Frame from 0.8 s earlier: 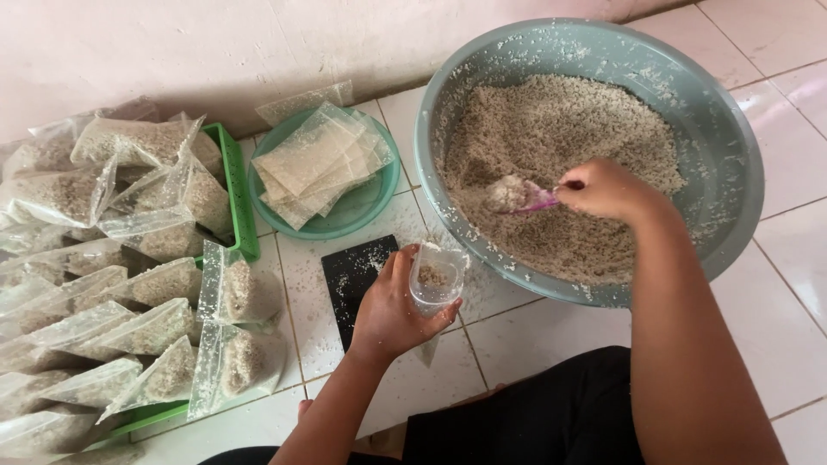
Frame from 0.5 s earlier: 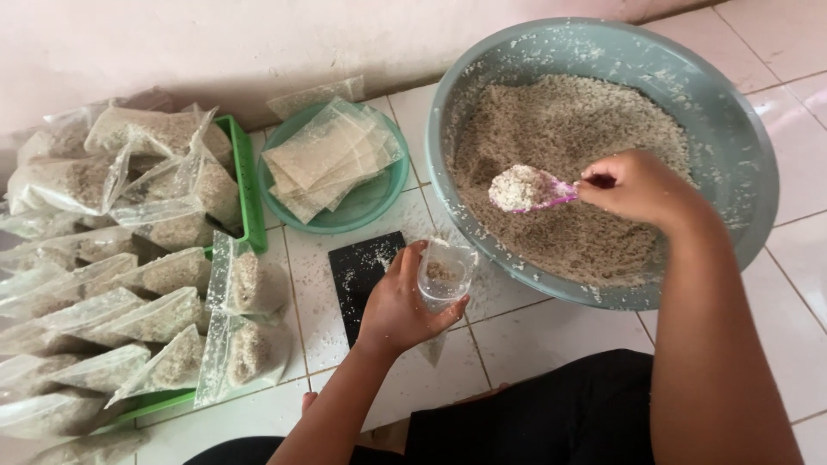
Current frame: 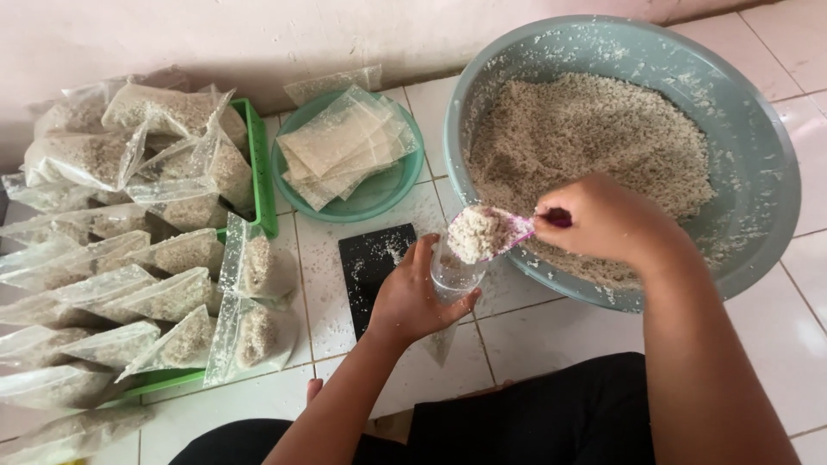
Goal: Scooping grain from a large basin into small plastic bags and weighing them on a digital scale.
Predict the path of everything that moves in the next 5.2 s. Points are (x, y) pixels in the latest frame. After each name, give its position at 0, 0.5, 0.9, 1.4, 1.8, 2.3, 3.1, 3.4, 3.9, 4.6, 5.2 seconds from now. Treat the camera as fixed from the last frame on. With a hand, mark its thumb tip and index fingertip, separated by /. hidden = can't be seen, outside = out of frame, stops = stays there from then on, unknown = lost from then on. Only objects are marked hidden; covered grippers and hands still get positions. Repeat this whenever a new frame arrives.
pink plastic scoop: (509, 229) (458, 244) (472, 244) (594, 180) (544, 199) (539, 215) (544, 209) (518, 225) (470, 251) (584, 200) (584, 230)
small clear plastic bag of grain: (454, 279) (439, 270) (434, 265) (448, 272) (453, 276) (460, 284) (455, 276) (451, 277) (447, 273) (443, 271) (471, 294)
left hand: (476, 293)/(439, 242) (465, 286)/(420, 233) (463, 277)/(415, 226) (473, 291)/(430, 239) (476, 300)/(437, 251) (482, 308)/(446, 259) (478, 296)/(441, 244) (473, 292)/(436, 242) (467, 289)/(424, 236) (467, 285)/(425, 237) (493, 317)/(459, 261)
right hand: (543, 232)/(558, 252) (491, 267)/(491, 280) (505, 260)/(513, 274) (611, 202)/(615, 206) (563, 218)/(565, 214) (564, 210)/(565, 226) (585, 217)/(571, 224) (551, 231)/(539, 229) (518, 270)/(507, 282) (611, 216)/(609, 240) (520, 256)/(518, 250)

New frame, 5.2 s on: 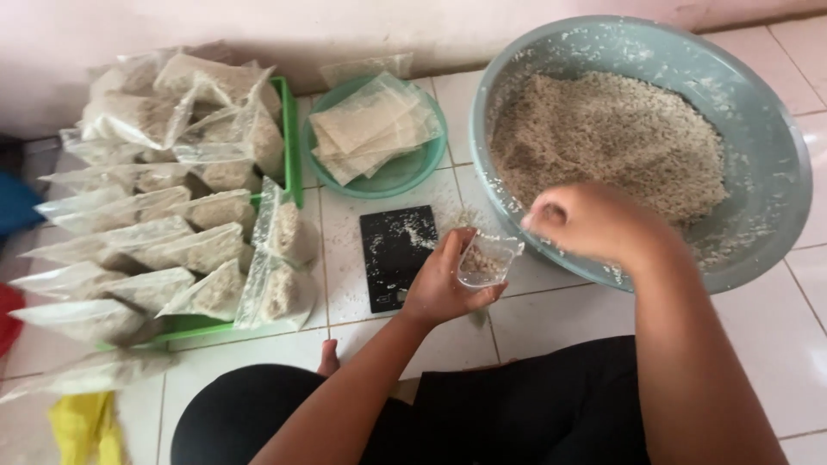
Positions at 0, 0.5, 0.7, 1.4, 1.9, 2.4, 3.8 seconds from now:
pink plastic scoop: (597, 218) (596, 239) stops
small clear plastic bag of grain: (485, 267) (483, 279) (480, 277) (420, 234) (391, 228) stops
left hand: (505, 289)/(476, 236) (504, 315)/(470, 240) (485, 275)/(454, 255) (400, 229)/(396, 231) (387, 215)/(369, 222) (374, 194)/(355, 219) (347, 235)/(328, 238)
right hand: (536, 227)/(533, 226) (516, 265)/(529, 281) (515, 268)/(521, 278) (449, 216)/(456, 218) (423, 213)/(422, 207) (432, 208)/(437, 222) (607, 241)/(611, 234)

